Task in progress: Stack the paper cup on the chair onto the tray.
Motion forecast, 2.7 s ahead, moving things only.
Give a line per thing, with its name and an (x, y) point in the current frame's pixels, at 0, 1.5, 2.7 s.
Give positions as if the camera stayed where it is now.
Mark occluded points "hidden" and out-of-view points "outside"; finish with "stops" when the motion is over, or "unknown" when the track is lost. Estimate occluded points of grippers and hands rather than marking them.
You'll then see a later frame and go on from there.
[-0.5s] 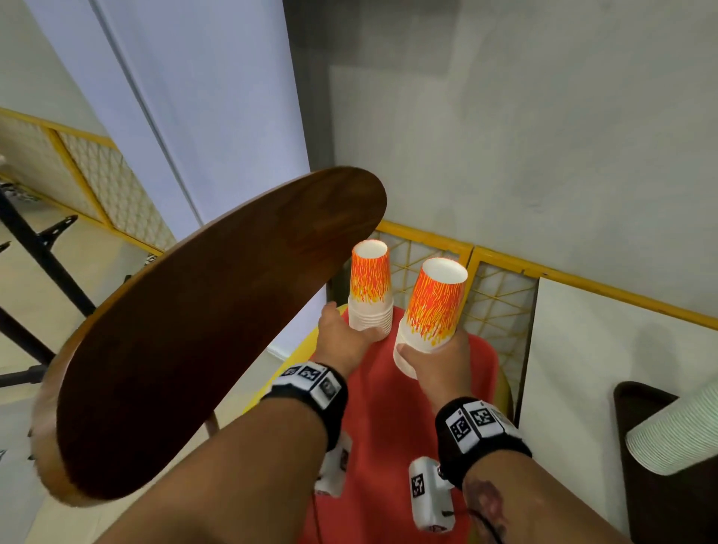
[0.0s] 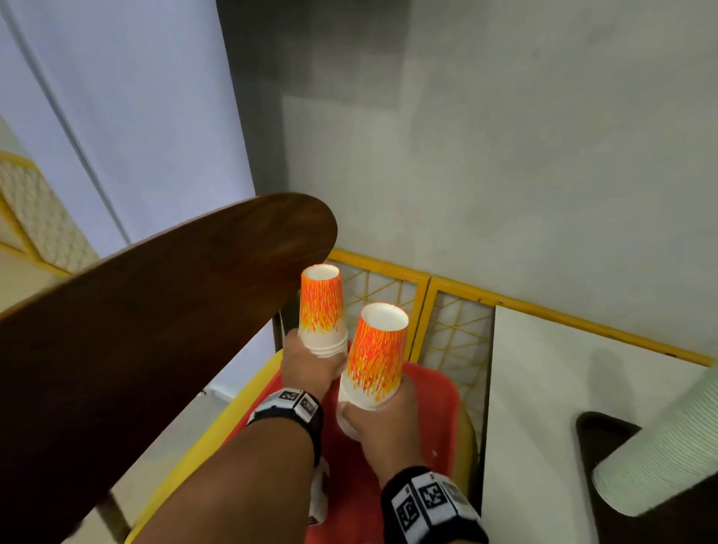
stack of orange flame-patterned paper cups: (374, 361) hidden outside

